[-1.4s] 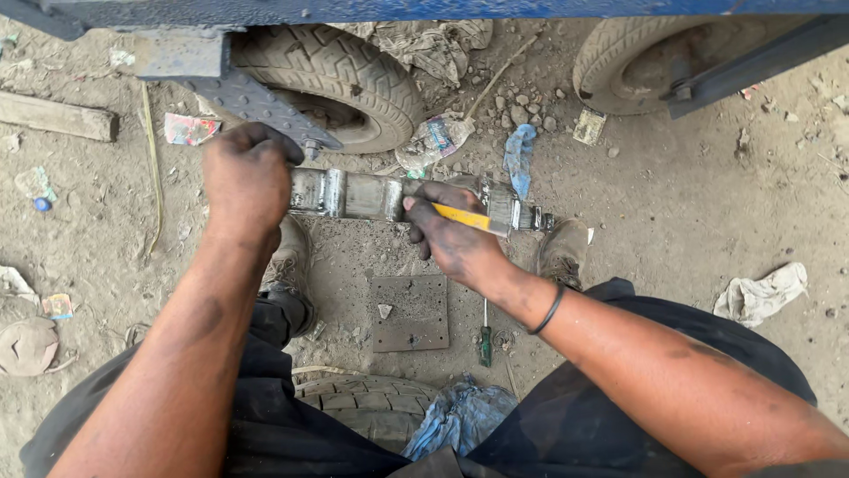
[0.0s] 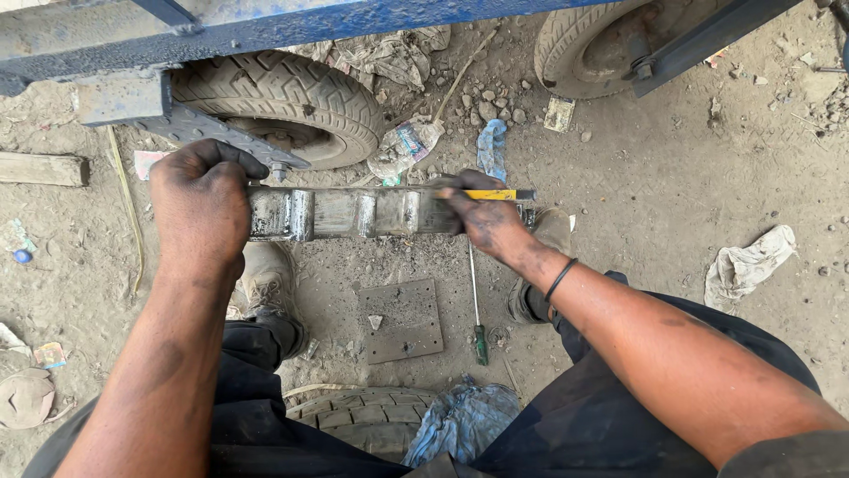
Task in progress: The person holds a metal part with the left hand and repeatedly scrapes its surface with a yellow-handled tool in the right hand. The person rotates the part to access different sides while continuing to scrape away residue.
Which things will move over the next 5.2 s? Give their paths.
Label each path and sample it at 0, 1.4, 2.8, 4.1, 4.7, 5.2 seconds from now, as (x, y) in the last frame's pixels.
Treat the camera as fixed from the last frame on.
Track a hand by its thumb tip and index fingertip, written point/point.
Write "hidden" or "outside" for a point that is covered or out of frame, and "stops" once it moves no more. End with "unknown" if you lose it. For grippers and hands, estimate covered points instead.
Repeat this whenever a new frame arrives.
long grey cast metal cover: (371, 212) (355, 214) stops
yellow hacksaw blade scraper: (486, 195) (495, 194) (500, 203) (498, 203) (495, 210) (485, 213)
left hand: (232, 177)/(259, 171) (229, 168)/(258, 163) (223, 164)/(254, 156) (230, 159)/(252, 157) stops
right hand: (445, 197)/(451, 202) (463, 205)/(470, 209) (463, 220)/(462, 210) stops

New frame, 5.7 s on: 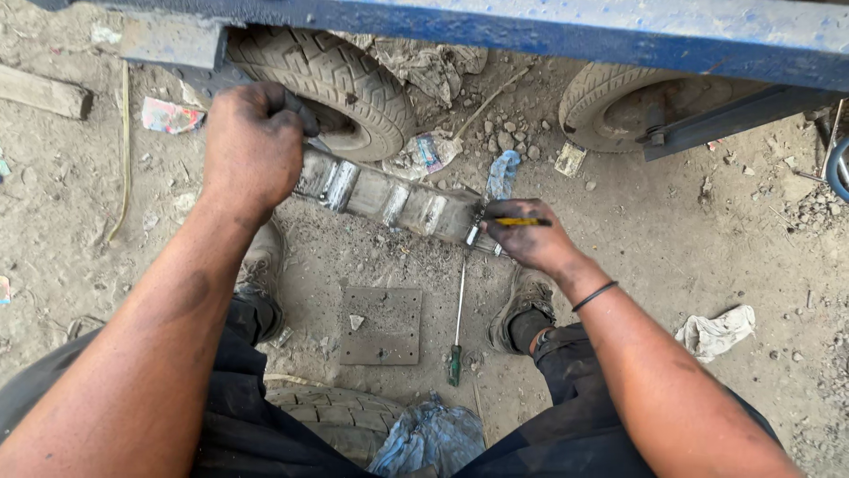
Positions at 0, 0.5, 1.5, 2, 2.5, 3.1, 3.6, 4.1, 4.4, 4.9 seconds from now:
right hand: (479, 227)/(479, 225) (482, 224)/(483, 219) (484, 225)/(488, 218) (483, 222)/(481, 216) (484, 212)/(497, 221) (484, 227)/(484, 221) (481, 219)/(481, 227) (482, 216)/(497, 233) (481, 220)/(493, 228) (486, 217)/(494, 226)

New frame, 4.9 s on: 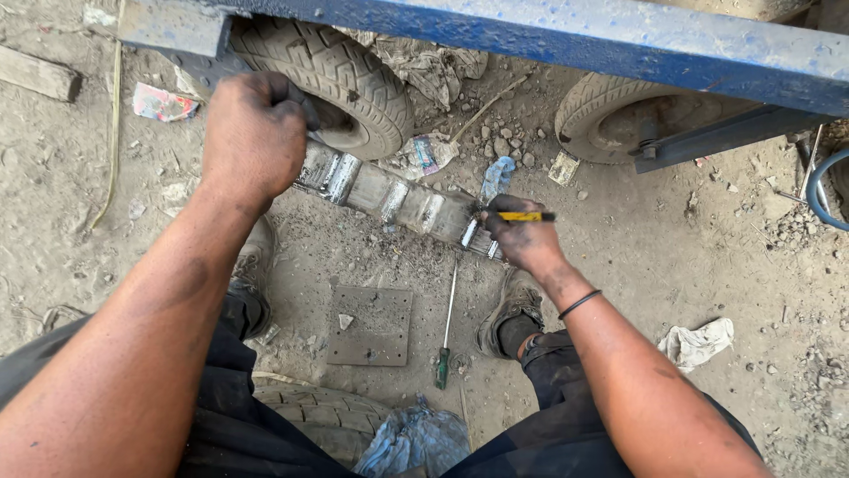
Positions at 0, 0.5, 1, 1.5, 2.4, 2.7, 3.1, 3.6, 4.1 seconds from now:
yellow hacksaw blade scraper: (519, 216) (520, 215) (518, 219) (516, 222) (506, 230) (514, 223) (519, 223) (527, 220) (534, 212)
right hand: (484, 221)/(491, 231) (480, 221)/(483, 227) (485, 215)/(489, 212) (480, 226)/(479, 219) (472, 243)/(473, 236) (479, 223)/(471, 217) (480, 228)/(485, 227) (486, 225)/(489, 223) (491, 209)/(492, 217)

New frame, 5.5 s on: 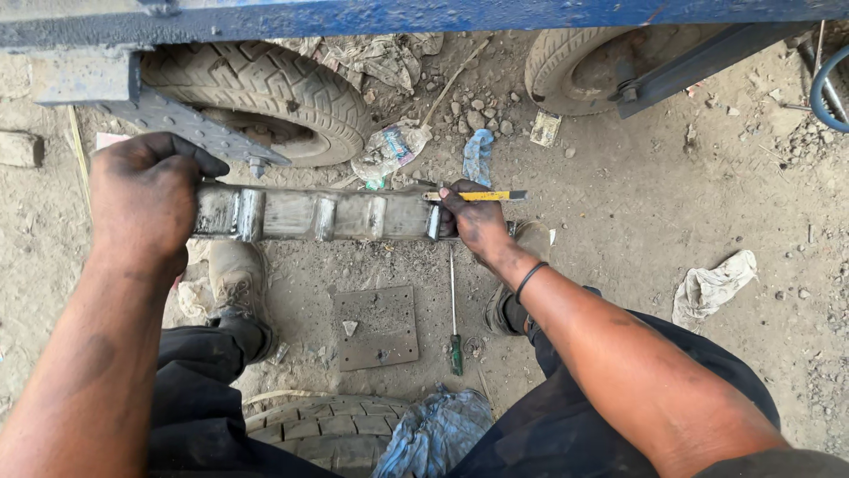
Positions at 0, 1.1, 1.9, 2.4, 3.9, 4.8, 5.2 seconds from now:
long grey cast metal cover: (332, 215) (336, 221) (339, 230) (332, 236) (336, 244) stops
yellow hacksaw blade scraper: (478, 197) (512, 171) (482, 192) (483, 197) (430, 212) (406, 232) (394, 243)
left hand: (188, 166)/(217, 161) (206, 165)/(229, 152) (244, 148)/(245, 133) (258, 157)/(262, 140) (210, 160)/(228, 175) (227, 162)/(231, 189) (226, 165)/(227, 193)
right hand: (439, 191)/(442, 204) (468, 177)/(468, 187) (428, 209)/(442, 221) (440, 212)/(446, 223) (396, 225)/(395, 236) (371, 262)/(392, 268) (365, 245)/(356, 247)

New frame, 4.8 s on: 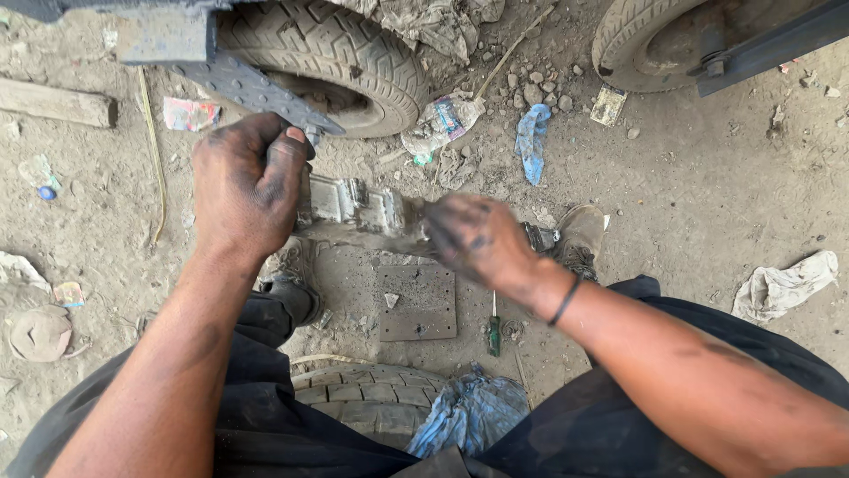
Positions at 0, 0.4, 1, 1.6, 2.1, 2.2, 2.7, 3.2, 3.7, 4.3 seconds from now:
long grey cast metal cover: (391, 220) (390, 219) (393, 223) (392, 220) (378, 216) (373, 218) (354, 223) (364, 215) (350, 223) (355, 221)
yellow hacksaw blade scraper: (459, 208) (447, 218) (468, 189) (475, 184) (422, 282) (426, 290) (424, 277) (412, 309) (430, 273) (435, 267)
left hand: (294, 130)/(296, 158) (294, 133)/(292, 162) (302, 140)/(297, 170) (275, 118)/(295, 147) (279, 107)/(316, 133) (278, 105)/(316, 129) (285, 108)/(298, 103) (279, 110)/(311, 135) (275, 109)/(297, 113) (288, 119)/(315, 135)
right hand: (421, 237)/(441, 244) (418, 219)/(409, 221) (438, 196)/(432, 204) (442, 193)/(437, 201) (377, 252)/(349, 221) (374, 254)/(346, 225) (375, 241)/(352, 212) (366, 254)/(346, 224) (381, 242)/(355, 214) (382, 229)/(353, 205)

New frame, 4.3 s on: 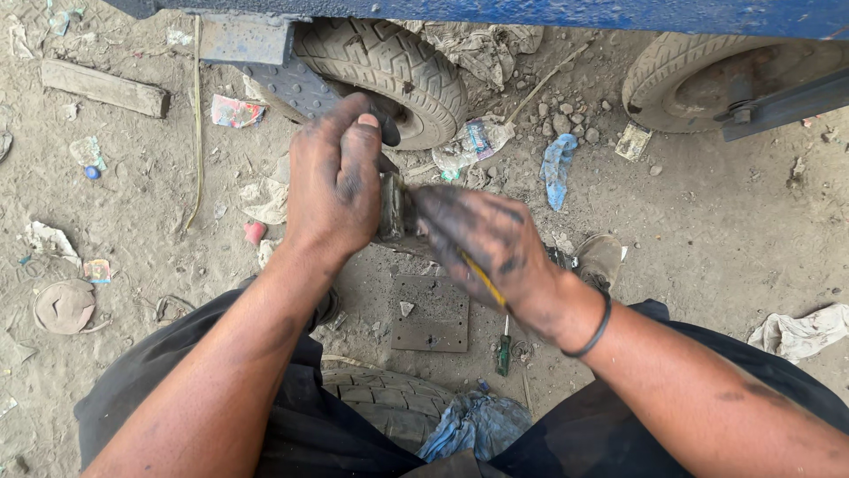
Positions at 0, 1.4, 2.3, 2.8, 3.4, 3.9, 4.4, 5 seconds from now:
yellow hacksaw blade scraper: (476, 271) (446, 301) (460, 292) (469, 264) (468, 262) (473, 270) (477, 247) (470, 304)
left hand: (361, 119)/(378, 137) (349, 114)/(373, 132) (355, 118)/(377, 142) (352, 115)/(383, 137) (353, 116)/(382, 132) (354, 113)/(383, 135) (350, 104)/(385, 127) (350, 105)/(381, 125)
right hand: (426, 231)/(409, 204) (424, 251)/(399, 216) (413, 237)/(401, 200) (421, 229)/(409, 199) (430, 226)/(409, 194) (409, 225)/(397, 199) (427, 215)/(417, 193) (417, 247)/(408, 223)

